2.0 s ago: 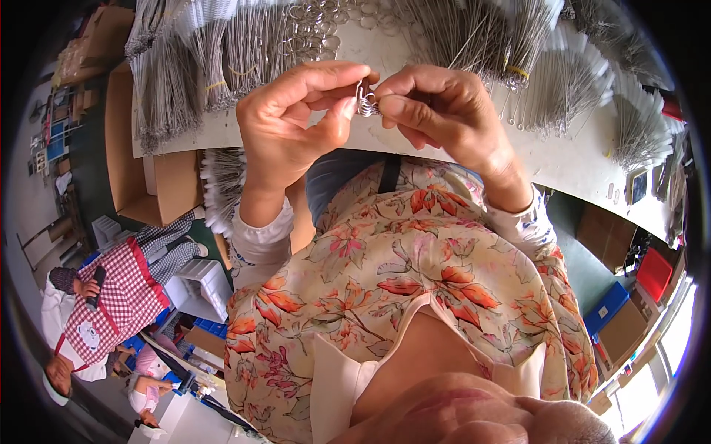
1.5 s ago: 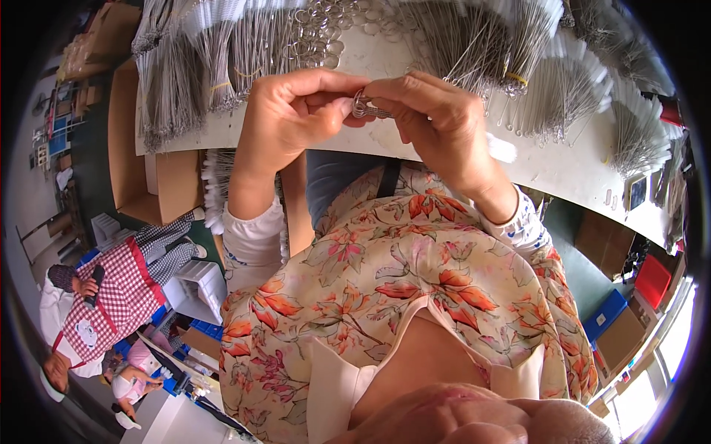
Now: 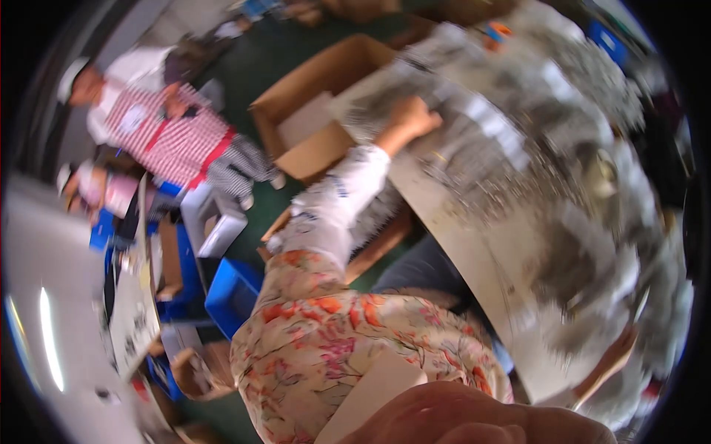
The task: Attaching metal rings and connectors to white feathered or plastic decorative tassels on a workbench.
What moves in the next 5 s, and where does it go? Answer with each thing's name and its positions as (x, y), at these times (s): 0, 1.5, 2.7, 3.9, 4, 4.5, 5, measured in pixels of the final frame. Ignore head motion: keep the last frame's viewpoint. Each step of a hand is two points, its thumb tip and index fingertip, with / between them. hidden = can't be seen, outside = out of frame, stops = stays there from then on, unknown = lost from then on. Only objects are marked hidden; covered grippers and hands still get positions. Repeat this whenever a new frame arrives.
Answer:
metal split ring: hidden (485, 250) (485, 250) (469, 246) (502, 355) (500, 329) (495, 285)
bunch of white wire brushes: hidden (503, 318) (503, 318) (506, 310) (491, 372) (488, 353) (482, 321)
bunch of white wire brushes: hidden (467, 162) (505, 351) (512, 357) (491, 388) (499, 354) (505, 301)
left hand: (433, 119)/(422, 118) (462, 188)/(474, 195) (548, 346)/(553, 349) (471, 248)/(466, 245) (478, 267)/(474, 264) (476, 286)/(488, 284) (481, 281)/(501, 264)
right hand: (628, 328)/(633, 325) (616, 389)/(618, 392) (574, 356)/(561, 338) (504, 342)/(506, 338) (480, 299)/(482, 296) (483, 307)/(482, 306) (510, 286)/(495, 280)

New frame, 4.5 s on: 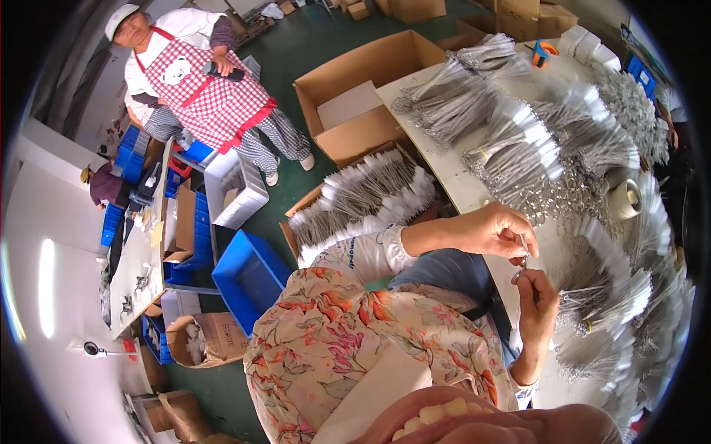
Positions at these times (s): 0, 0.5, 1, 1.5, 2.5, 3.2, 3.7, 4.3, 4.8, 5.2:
metal split ring: (540, 296) (547, 243) (549, 236) (552, 230) (537, 223) (532, 232) (514, 222) (476, 210) (492, 221) hidden
bunch of white wire brushes: (531, 315) (538, 271) (541, 262) (541, 261) (530, 253) (523, 261) (506, 254) (469, 249) (413, 210) (358, 194)
bunch of white wire brushes: (538, 319) (551, 261) (553, 257) (553, 253) (537, 244) (528, 256) (511, 254) (475, 243) (415, 211) (359, 195)
left hand: (521, 255)/(531, 255) (533, 243)/(552, 225) (536, 234)/(559, 220) (538, 230)/(559, 217) (527, 219)/(544, 206) (525, 228)/(540, 216) (513, 208)/(518, 213) (479, 198)/(484, 206) (492, 243)/(495, 226) (388, 206)/(397, 200)
right hand: (523, 278)/(521, 279) (557, 246)/(544, 244) (563, 241)/(552, 241) (556, 239)/(553, 237) (539, 238)/(531, 236) (529, 252)/(526, 249) (519, 249)/(516, 243) (482, 238)/(479, 231) (508, 233)/(501, 233) (487, 263)/(483, 266)

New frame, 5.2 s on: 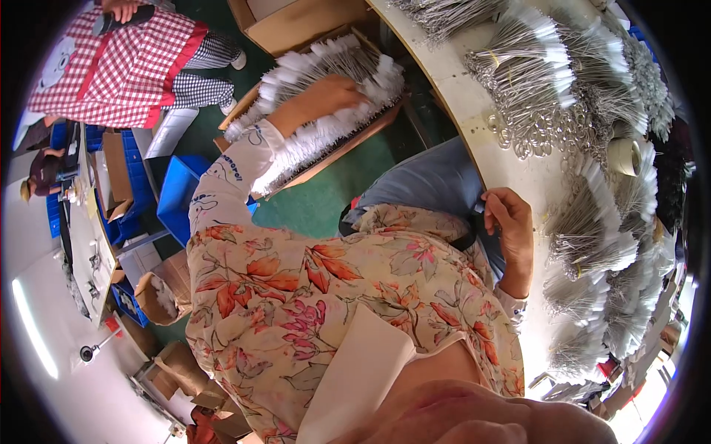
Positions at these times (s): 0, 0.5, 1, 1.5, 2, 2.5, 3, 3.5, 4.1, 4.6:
bunch of white wire brushes: hidden hidden hidden hidden hidden hidden hidden hidden (642, 69) (604, 58)
left hand: (356, 107)/(367, 100) (342, 106)/(339, 89) (301, 101)/(295, 112) (305, 98)/(285, 94) (299, 63)/(276, 60) (575, 18)/(568, 14) (564, 10)/(558, 8) (601, 81)/(596, 71) (634, 75)/(630, 73) (603, 78)/(597, 72)
right hand: (490, 196)/(484, 197) (492, 186)/(486, 188) (497, 186)/(490, 186) (495, 183)/(489, 182) (479, 180)/(475, 178) (572, 259)/(559, 253) (644, 181)/(643, 181) (632, 169)/(633, 167) (636, 249)/(635, 254) (632, 244)/(631, 247)

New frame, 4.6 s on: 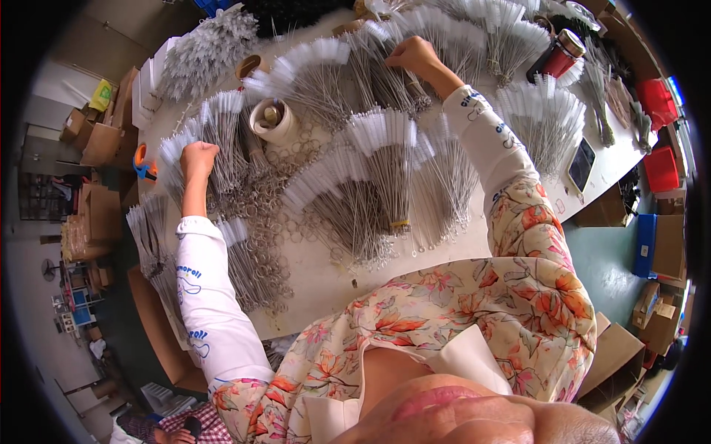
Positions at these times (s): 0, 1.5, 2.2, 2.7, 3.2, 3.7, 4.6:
bunch of white wire brushes: (191, 150) (286, 228) (354, 216) (477, 223) (377, 259) (360, 267) (306, 284)
metal split ring: hidden hidden hidden hidden (293, 261) (301, 285) (285, 291)
left hand: (212, 148)/(211, 153) (280, 226)/(265, 226) (334, 332)/(301, 280) (337, 283)/(330, 276) (276, 271)/(284, 269) (282, 296)/(280, 288) (270, 315)/(256, 304)
right hand: (387, 58)/(393, 53) (315, 194)/(298, 194) (327, 281)/(327, 282) (403, 279)/(401, 275) (318, 279)/(315, 274) (303, 323)/(295, 322) (271, 312)/(272, 311)

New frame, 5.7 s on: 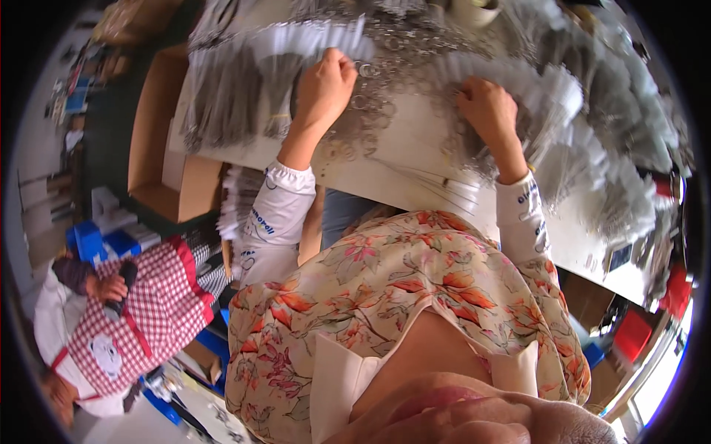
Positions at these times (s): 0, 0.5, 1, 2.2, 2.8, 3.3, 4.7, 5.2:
bunch of white wire brushes: (433, 183) (433, 183) (433, 183) (433, 183) (433, 183) (433, 183) (435, 160) (408, 143)
metal split ring: (347, 150) (347, 150) (347, 150) hidden hidden hidden (404, 140) (399, 110)
bunch of white wire brushes: (350, 47) (221, 75) (213, 67) (448, 133) (465, 118) (465, 194) (447, 155) (438, 151)
left hand: (352, 62)/(349, 63) (233, 82)/(226, 85) (219, 78)/(218, 82) (451, 124)/(459, 98) (451, 170)/(427, 85) (440, 192)/(442, 171) (400, 146)/(409, 119) (387, 110)/(412, 78)
right hand: (464, 94)/(468, 90) (610, 129)/(607, 127) (578, 158)/(576, 157) (468, 161)/(451, 104) (472, 111)/(457, 115) (447, 179)/(437, 186) (440, 148)/(429, 152) (419, 135)/(412, 127)

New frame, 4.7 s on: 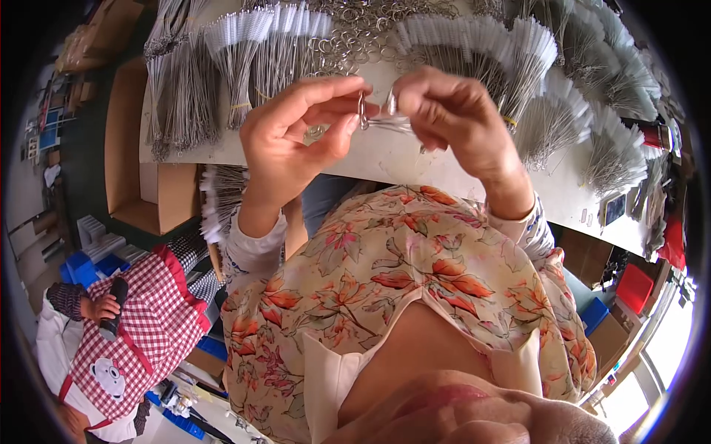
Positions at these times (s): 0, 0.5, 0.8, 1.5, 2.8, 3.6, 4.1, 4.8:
bunch of white wire brushes: (400, 125) (365, 110) (373, 104) (369, 112) (219, 228) hidden hidden hidden
metal split ring: (362, 110) (348, 76) (343, 74) (345, 71) hidden hidden hidden hidden
bunch of white wire brushes: (409, 117) (394, 112) (396, 98) (384, 101) (217, 230) hidden hidden hidden
left hand: (353, 114)/(358, 83) (328, 75)/(346, 33) (346, 58)/(352, 49) (340, 75)/(345, 70) (256, 209)/(252, 209) outside outside outside
right hand: (399, 109)/(389, 117) (368, 96)/(361, 90) (394, 82)/(379, 79) (390, 85)/(375, 79) (364, 156)/(362, 155) (532, 24)/(525, 21) outside outside

